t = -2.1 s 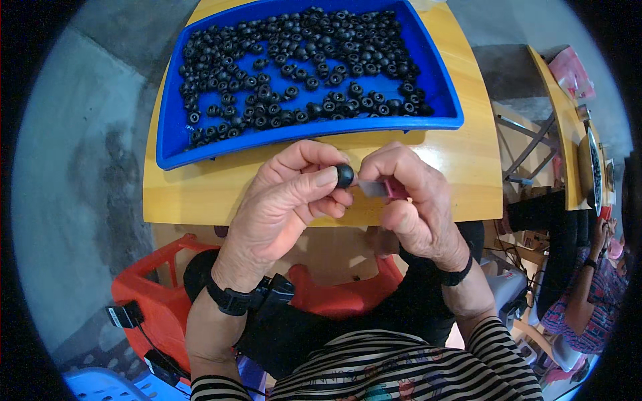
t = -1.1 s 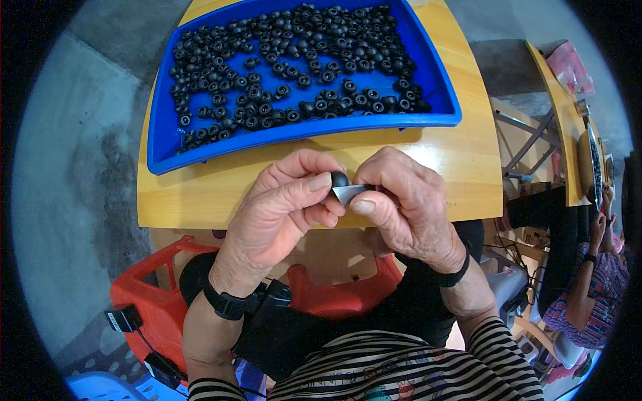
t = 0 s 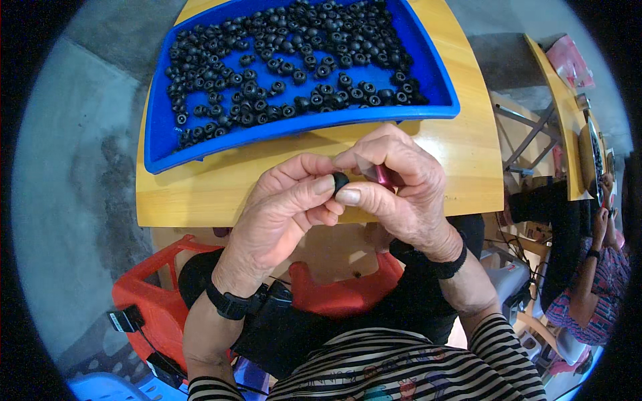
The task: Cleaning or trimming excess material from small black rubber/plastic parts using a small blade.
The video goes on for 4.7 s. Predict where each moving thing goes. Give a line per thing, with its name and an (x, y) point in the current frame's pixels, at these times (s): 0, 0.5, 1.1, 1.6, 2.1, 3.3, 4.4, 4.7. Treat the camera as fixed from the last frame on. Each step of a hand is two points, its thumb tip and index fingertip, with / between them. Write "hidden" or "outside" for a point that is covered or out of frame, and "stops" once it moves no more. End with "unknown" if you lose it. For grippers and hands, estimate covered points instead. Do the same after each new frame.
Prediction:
pink-handled utility knife: (379, 173) (381, 165) (388, 174) (392, 173) (400, 161) (363, 193) (360, 189) (362, 163)
left hand: (320, 176)/(333, 167) (330, 192)/(336, 167) (328, 172)/(343, 177) (329, 179)/(337, 169) (320, 175)/(332, 164) (318, 179)/(325, 167) (317, 177)/(326, 163) (317, 180)/(324, 170)
right hand: (341, 197)/(347, 165) (346, 184)/(348, 177) (348, 203)/(341, 173) (344, 193)/(348, 175) (363, 169)/(364, 154) (345, 213)/(353, 194) (344, 204)/(353, 190) (352, 177)/(362, 173)

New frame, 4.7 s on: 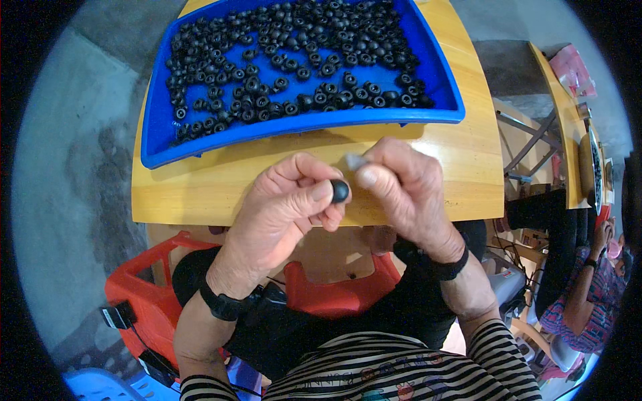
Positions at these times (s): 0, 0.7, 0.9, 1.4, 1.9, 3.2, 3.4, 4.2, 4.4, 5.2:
pink-handled utility knife: (367, 164) (388, 176) (390, 169) (411, 188) (570, 147) (381, 190) (371, 186) (363, 189) (364, 185) (344, 199)
small round black plastic part: (339, 190) (348, 196) (347, 191) (367, 203) (546, 129) hidden hidden hidden hidden hidden
small round black plastic part: hidden hidden hidden hidden hidden (320, 185) (313, 180) (313, 202) (318, 206) (303, 186)
left hand: (320, 181)/(327, 170) (334, 190)/(342, 167) (332, 186)/(340, 163) (358, 196)/(360, 167) (328, 86)/(332, 85) (304, 172)/(313, 155) (297, 189)/(312, 177) (294, 198)/(310, 193) (300, 197)/(315, 196) (287, 183)/(304, 177)
right hand: (357, 178)/(366, 175) (353, 190)/(359, 182) (353, 185)/(358, 179) (372, 210)/(370, 195) (546, 138)/(540, 132) (321, 203)/(323, 172) (315, 199)/(321, 173) (314, 207)/(312, 191) (319, 201)/(319, 197) (355, 177)/(342, 189)

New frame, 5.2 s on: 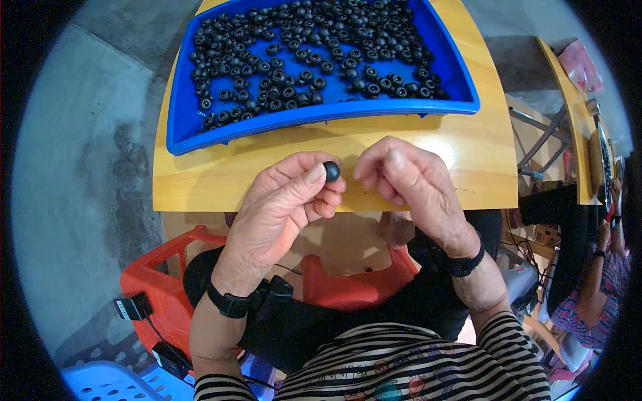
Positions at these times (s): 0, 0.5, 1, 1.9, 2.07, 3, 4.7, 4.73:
pink-handled utility knife: (370, 182) (359, 191) hidden hidden (353, 191) (373, 174) (389, 175) (390, 175)
small round black plastic part: (330, 171) (338, 177) (339, 179) (338, 178) (337, 180) (339, 182) (352, 184) (352, 184)
left hand: (315, 167)/(331, 163) (321, 172)/(335, 164) (325, 176)/(341, 171) (323, 174)/(338, 171) (322, 175)/(337, 172) (323, 176)/(336, 169) (331, 162)/(350, 185) (333, 164)/(351, 186)
right hand: (381, 160)/(367, 174) (357, 198)/(357, 193) unknown

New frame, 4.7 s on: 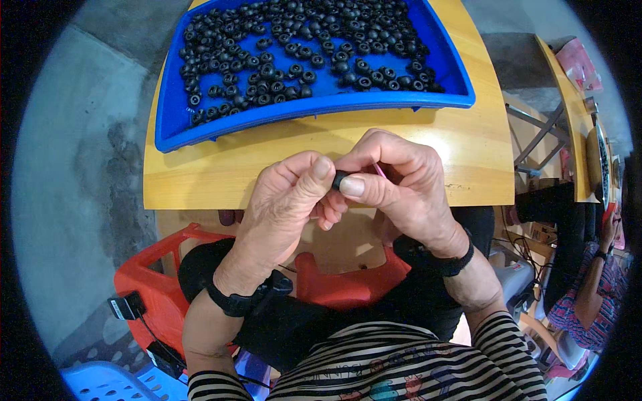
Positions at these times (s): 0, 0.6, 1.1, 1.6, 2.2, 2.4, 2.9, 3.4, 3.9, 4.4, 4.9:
pink-handled utility knife: (379, 171) (392, 155) (390, 161) (398, 151) (379, 174) (374, 180) (371, 182) (370, 179) (379, 151) (387, 162) (381, 155)
small round black plastic part: (340, 180) (348, 177) (347, 175) (349, 176) (343, 165) (347, 166) (347, 170) (347, 168) (347, 176) (341, 172) (337, 166)
left hand: (320, 160)/(340, 183) (333, 164)/(346, 181) (330, 163)/(347, 175) (330, 164)/(348, 171) (326, 155)/(342, 154) (329, 158)/(345, 156) (330, 162)/(347, 160) (331, 161)/(344, 161) (333, 164)/(346, 164) (335, 159)/(350, 161) (317, 152)/(338, 157)
right hand: (345, 187)/(345, 176) (356, 166)/(356, 171) (351, 174)/(351, 167) (364, 163)/(359, 152) (378, 178)/(371, 177) (367, 190)/(370, 183) (362, 192)/(367, 185) (362, 190)/(367, 183) (375, 158)/(380, 165) (348, 177)/(354, 165) (366, 167)/(357, 150)

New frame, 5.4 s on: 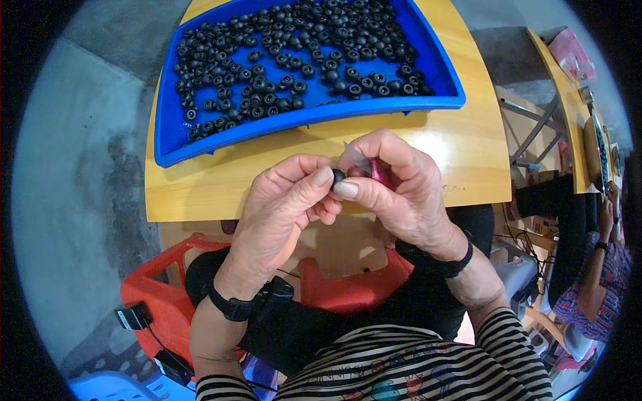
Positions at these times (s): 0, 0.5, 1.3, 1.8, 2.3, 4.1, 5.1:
pink-handled utility knife: (373, 168) (373, 173) (376, 164) (364, 171) (376, 218) (427, 127) (428, 138)
small round black plastic part: (336, 178) (325, 180) (335, 178) (314, 186) (335, 215) (288, 109) (317, 128)
left hand: (319, 169)/(334, 170) (310, 169)/(326, 173) (318, 169)/(335, 172) (293, 172)/(314, 170) (327, 203)/(340, 205) (277, 101)/(287, 99) (303, 121)/(318, 115)
right hand: (342, 186)/(349, 166) (347, 193)/(354, 173) (348, 180)/(346, 161) (352, 189)/(344, 152) (375, 217)/(368, 158) (417, 128)/(419, 77) (424, 137)/(407, 105)

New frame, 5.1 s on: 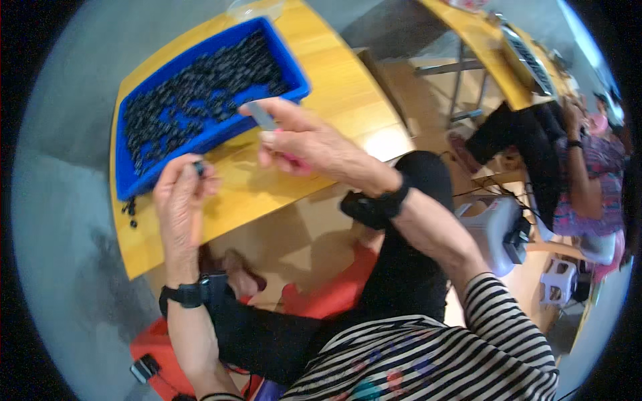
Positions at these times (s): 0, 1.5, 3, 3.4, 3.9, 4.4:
pink-handled utility knife: (276, 135) (279, 181) (278, 177) stops
small round black plastic part: (199, 167) (249, 203) (258, 202) stops
left hand: (186, 166)/(198, 158) (235, 201)/(249, 195) (245, 201)/(257, 195) (243, 199)/(255, 193) stops
right hand: (266, 137)/(250, 120) (255, 200)/(246, 191) (259, 193)/(254, 198) (259, 190)/(254, 196) (260, 192)/(251, 194) (258, 198)/(254, 194)

